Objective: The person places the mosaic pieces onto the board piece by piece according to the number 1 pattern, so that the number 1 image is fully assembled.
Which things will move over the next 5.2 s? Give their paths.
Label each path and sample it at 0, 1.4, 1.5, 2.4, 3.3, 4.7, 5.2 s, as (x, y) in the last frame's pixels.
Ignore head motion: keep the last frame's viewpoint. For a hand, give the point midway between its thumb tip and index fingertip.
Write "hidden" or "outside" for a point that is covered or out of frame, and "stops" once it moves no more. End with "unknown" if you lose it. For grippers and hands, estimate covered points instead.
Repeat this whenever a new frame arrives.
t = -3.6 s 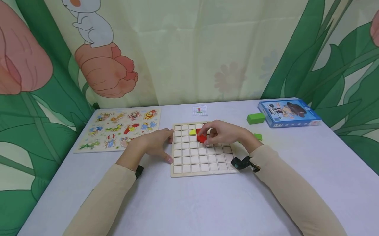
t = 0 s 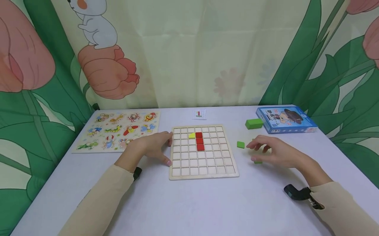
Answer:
green square mosaic tile: (258, 161) (253, 154) (251, 153) (237, 138) (213, 134) (194, 151) (193, 155)
right hand: (251, 154) (254, 154) (252, 153) (240, 140) (214, 136) (194, 153) (194, 154)

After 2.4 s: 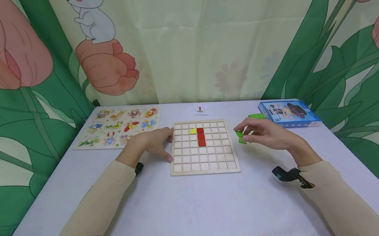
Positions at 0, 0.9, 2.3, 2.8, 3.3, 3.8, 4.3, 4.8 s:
green square mosaic tile: (239, 134) (215, 130) (195, 147) (194, 151) stops
right hand: (242, 135) (215, 131) (196, 149) (195, 149) (198, 147) (204, 145) (216, 142) (228, 138)

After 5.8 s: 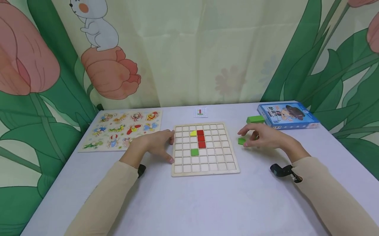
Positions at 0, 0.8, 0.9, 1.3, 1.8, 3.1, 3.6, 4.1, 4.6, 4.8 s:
green square mosaic tile: (242, 141) (241, 142) (241, 143) (240, 137) (234, 130) (209, 140) (205, 147) (202, 151) stops
right hand: (244, 141) (243, 143) (242, 143) (242, 138) (237, 131) (210, 141) (205, 148) (203, 151) (205, 151) (208, 148)

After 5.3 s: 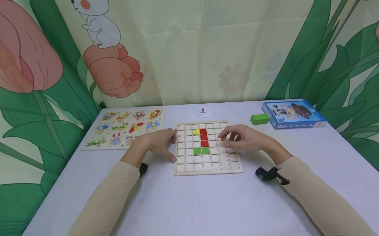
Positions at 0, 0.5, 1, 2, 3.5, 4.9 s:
green square mosaic tile: hidden hidden hidden (261, 137) (243, 131) (216, 137)
right hand: (224, 143) (240, 138) (249, 134) (259, 138) (247, 132) (218, 138)

